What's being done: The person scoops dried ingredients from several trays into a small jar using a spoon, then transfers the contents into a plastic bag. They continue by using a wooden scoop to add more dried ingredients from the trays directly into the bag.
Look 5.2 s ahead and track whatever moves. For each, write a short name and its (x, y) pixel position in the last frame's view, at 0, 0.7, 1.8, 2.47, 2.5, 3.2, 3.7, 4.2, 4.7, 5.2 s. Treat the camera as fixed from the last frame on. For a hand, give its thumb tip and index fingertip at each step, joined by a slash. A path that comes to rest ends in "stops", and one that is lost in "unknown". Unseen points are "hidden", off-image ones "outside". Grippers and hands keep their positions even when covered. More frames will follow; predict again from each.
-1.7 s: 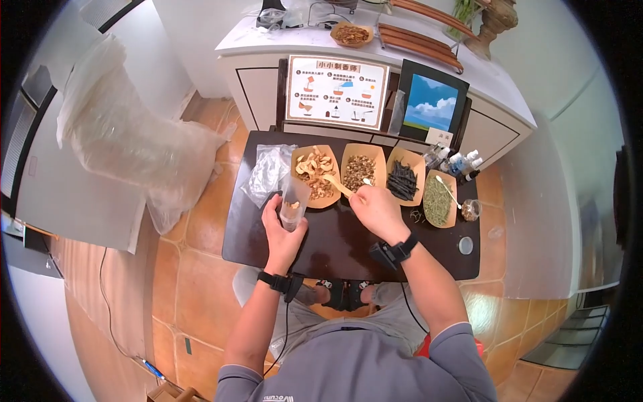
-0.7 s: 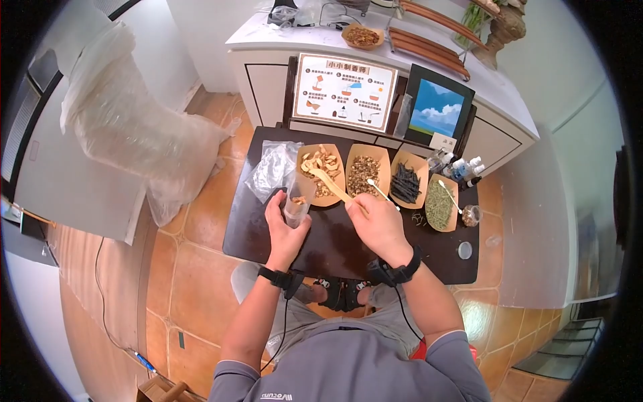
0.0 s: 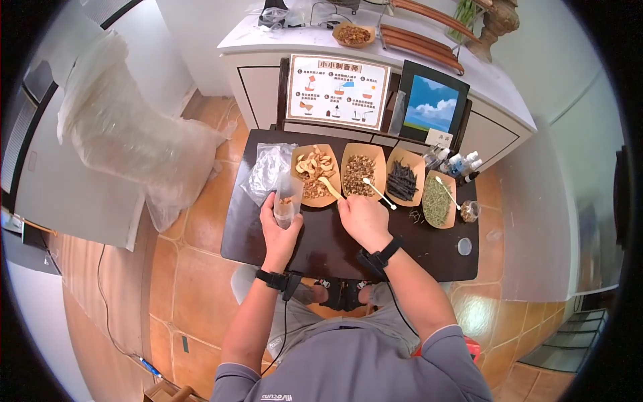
wooden tongs: (334, 192) (331, 189) (318, 206) (327, 204) (327, 201) (323, 191) (330, 191) (342, 190) (342, 202) (336, 204)
right hand: (342, 200)/(351, 213) (335, 199)/(344, 208) (330, 215)/(336, 217) (336, 211)/(346, 216) (336, 209)/(345, 215) (329, 201)/(339, 205) (336, 202)/(344, 205) (347, 202)/(356, 207) (350, 210)/(359, 215) (345, 213)/(354, 218)

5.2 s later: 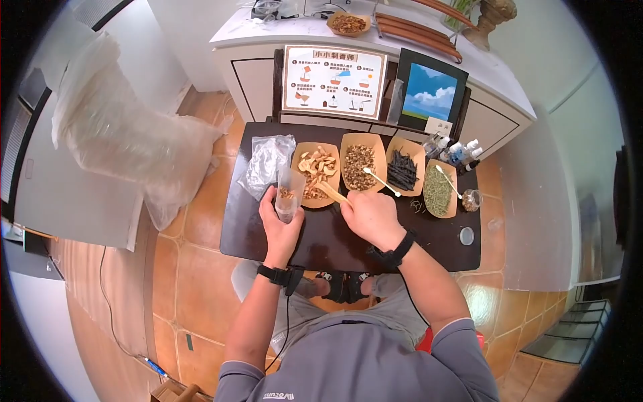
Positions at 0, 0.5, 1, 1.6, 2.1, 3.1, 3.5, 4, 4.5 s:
wooden tongs: (336, 195) (329, 196) (333, 194) (339, 192) (324, 204) (333, 193) (333, 188) (342, 196) (335, 199)
right hand: (345, 205)/(354, 209) (337, 206)/(349, 208) (342, 202)/(353, 206) (348, 200)/(358, 205) (333, 215)/(345, 213) (346, 196)/(352, 204) (350, 196)/(353, 203) (355, 201)/(364, 208) (345, 210)/(356, 210)

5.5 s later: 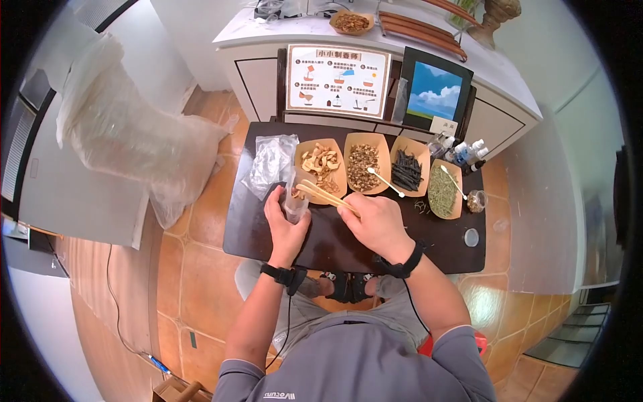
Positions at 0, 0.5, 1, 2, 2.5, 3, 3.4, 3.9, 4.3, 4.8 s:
wooden tongs: (328, 198) (345, 195) (336, 195) (326, 202) (350, 189) (337, 198) (338, 198) (337, 195) (344, 191) (345, 191)
right hand: (342, 207)/(355, 211) (355, 207)/(367, 209) (345, 209)/(355, 211) (338, 212)/(345, 212) (356, 199)/(367, 206) (345, 208)/(357, 212) (348, 208)/(357, 211) (348, 207)/(358, 212) (355, 205)/(365, 208) (357, 200)/(367, 200)

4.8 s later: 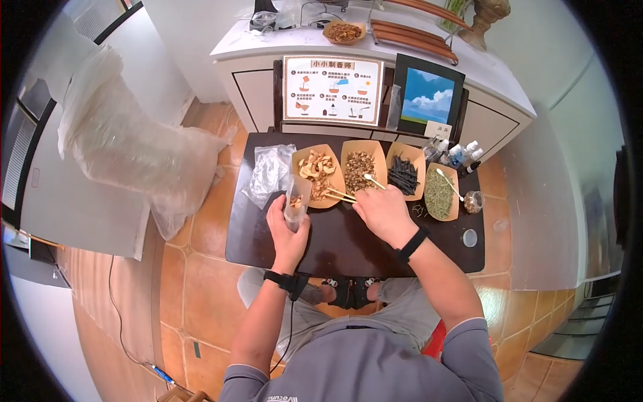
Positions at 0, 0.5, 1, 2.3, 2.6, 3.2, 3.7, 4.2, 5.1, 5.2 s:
wooden tongs: (343, 197) (340, 199) (340, 200) (337, 193) (329, 196) (350, 193) (336, 203) (341, 188) (343, 197) (343, 197)
right hand: (355, 206)/(364, 205) (348, 210)/(358, 212) (353, 212)/(359, 215) (346, 200)/(350, 208) (341, 203)/(344, 211) (366, 204)/(367, 209) (349, 206)/(360, 210) (355, 203)/(357, 208) (353, 214)/(356, 217) (353, 215)/(356, 216)

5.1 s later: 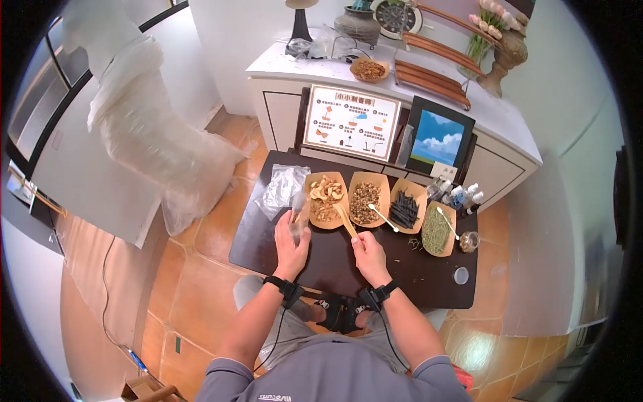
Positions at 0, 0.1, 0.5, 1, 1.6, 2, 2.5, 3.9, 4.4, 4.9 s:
right hand: (353, 239)/(356, 241) (353, 239)/(355, 241) (349, 233)/(354, 234) (346, 226)/(354, 228) (353, 223)/(363, 226) (354, 226)/(363, 233) (344, 230)/(356, 236) (353, 225)/(365, 229) (347, 230)/(358, 233) (355, 226)/(363, 230)

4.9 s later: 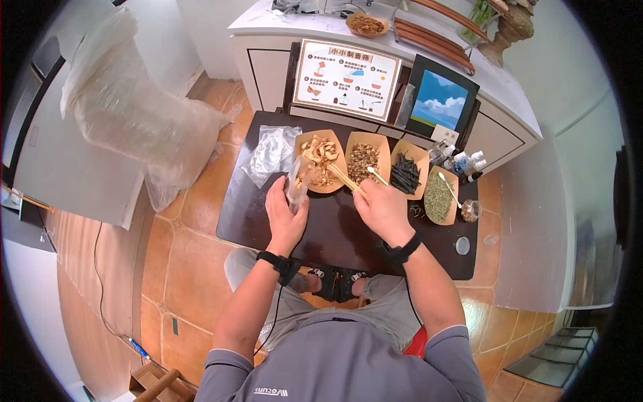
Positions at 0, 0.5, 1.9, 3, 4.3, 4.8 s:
wooden tongs: (348, 181) (327, 187) (345, 177) (327, 190) (348, 180) (335, 188)
right hand: (356, 193)/(365, 197) (340, 198)/(349, 200) (352, 186)/(363, 191) (334, 203)/(346, 203) (355, 189)/(366, 198) (339, 194)/(352, 203)

